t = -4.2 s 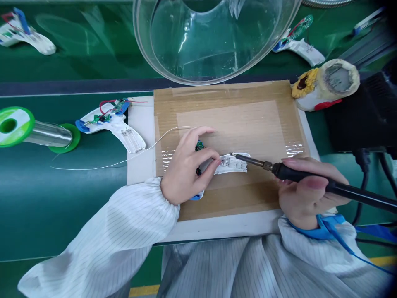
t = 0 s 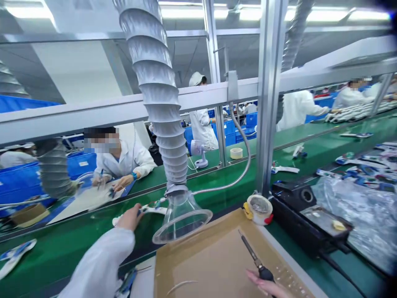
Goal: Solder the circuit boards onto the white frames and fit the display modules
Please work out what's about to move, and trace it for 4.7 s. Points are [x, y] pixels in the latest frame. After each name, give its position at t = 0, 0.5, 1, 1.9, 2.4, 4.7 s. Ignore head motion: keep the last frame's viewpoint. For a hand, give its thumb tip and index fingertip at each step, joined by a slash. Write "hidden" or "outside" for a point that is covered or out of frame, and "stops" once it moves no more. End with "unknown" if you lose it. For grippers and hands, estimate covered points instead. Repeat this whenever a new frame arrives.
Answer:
black soldering iron: hidden outside outside [281, 287] outside hidden
strand of solder wire: [180, 285] [180, 285] [180, 285] outside outside [182, 268]
white frame with circuit board: [151, 209] [182, 256] outside outside stops

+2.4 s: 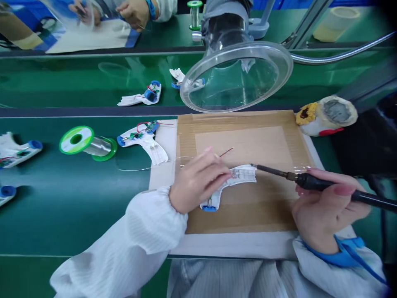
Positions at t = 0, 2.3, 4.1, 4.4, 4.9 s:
black soldering iron: [323, 185] hidden hidden [300, 184] [276, 186]
strand of solder wire: [158, 165] [202, 130] [168, 163] stops
white frame with circuit board: [223, 182] [223, 182] [232, 174] stops
left hand: [232, 179]/[233, 180] [207, 134]/[211, 135] [229, 172]/[231, 177] stops

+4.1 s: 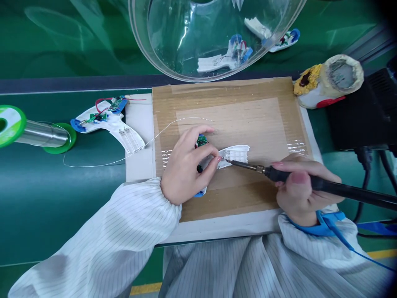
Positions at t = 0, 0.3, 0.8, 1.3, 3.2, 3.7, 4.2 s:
black soldering iron: hidden [295, 165] [267, 167] [311, 173] hidden hidden [316, 174]
white frame with circuit board: [218, 159] [218, 159] [220, 159] [220, 158] outside stops
white frame with circuit board: hidden hidden hidden hidden outside outside [199, 179]
left hand: [216, 156]/[219, 161] [215, 157]/[218, 161] [216, 155]/[217, 161] [216, 152]/[217, 159] [35, 26]/[26, 26] outside [241, 213]/[246, 199]

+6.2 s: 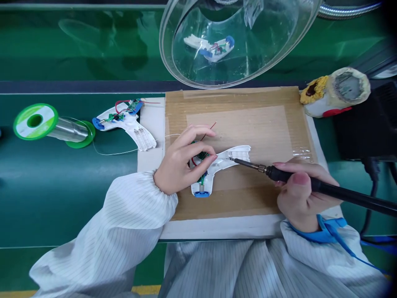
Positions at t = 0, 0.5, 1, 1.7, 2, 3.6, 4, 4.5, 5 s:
black soldering iron: [304, 181] [303, 182] [302, 182] [300, 181] [278, 165] [306, 178] [270, 171] [268, 170] [304, 174]
strand of solder wire: [143, 148] [147, 148] [146, 148] [135, 153] [154, 137] stops
white frame with circuit board: [214, 166] [214, 166] [214, 166] [214, 166] [213, 162] [222, 159] [223, 160] stops
left hand: [214, 155]/[215, 160] [213, 154]/[214, 160] [213, 151]/[215, 155] [199, 129]/[203, 133] [212, 128]/[217, 133] [221, 156]/[223, 161] stops

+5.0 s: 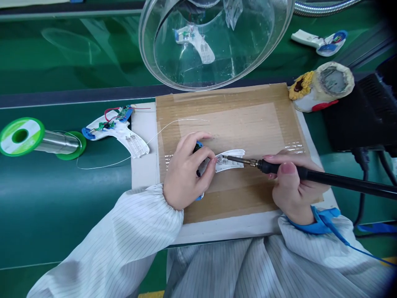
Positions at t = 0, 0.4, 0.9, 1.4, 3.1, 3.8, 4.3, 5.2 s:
black soldering iron: [295, 171] [301, 171] [265, 171] [270, 187] [343, 180] [267, 170] [274, 172] [295, 180]
strand of solder wire: [148, 143] [148, 143] [148, 143] [148, 143] [148, 143] [118, 169] [140, 159] [140, 160]
white frame with circuit board: [217, 164] [216, 165] [215, 165] [212, 180] [335, 16] stops
white frame with circuit board: [117, 129] [117, 129] [117, 129] [117, 129] [220, 203] [209, 171] stops
left hand: [213, 157]/[215, 163] [213, 157]/[214, 164] [211, 162]/[216, 153] [210, 172]/[211, 175] [191, 147]/[201, 145] [195, 147]/[203, 145] [213, 158]/[214, 164] [213, 153]/[214, 158]
right hand: [279, 161]/[264, 159] [293, 160]/[271, 160] [231, 169]/[236, 146] [237, 185]/[246, 162] [288, 171]/[325, 146] [241, 168]/[241, 146] unknown

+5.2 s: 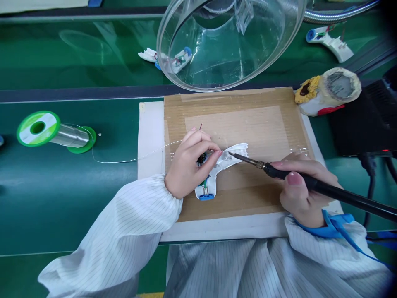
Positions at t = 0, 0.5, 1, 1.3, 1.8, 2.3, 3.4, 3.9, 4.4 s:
black soldering iron: [301, 179] [294, 175] [309, 166] [267, 171] [267, 171] hidden [269, 171] [299, 174] [273, 167]
strand of solder wire: [149, 154] [150, 153] [155, 134] stops
white frame with circuit board: [216, 166] [216, 166] [216, 166] [215, 166] [222, 159] [221, 159] [223, 162] stops
left hand: [218, 151]/[219, 156] [219, 150]/[220, 155] [189, 123]/[192, 128] [222, 133]/[224, 137] [219, 157]/[221, 162] stops
right hand: [278, 171]/[267, 168] [270, 168]/[263, 163] [291, 166]/[281, 146] [244, 158]/[237, 144] [245, 160]/[238, 145] unknown

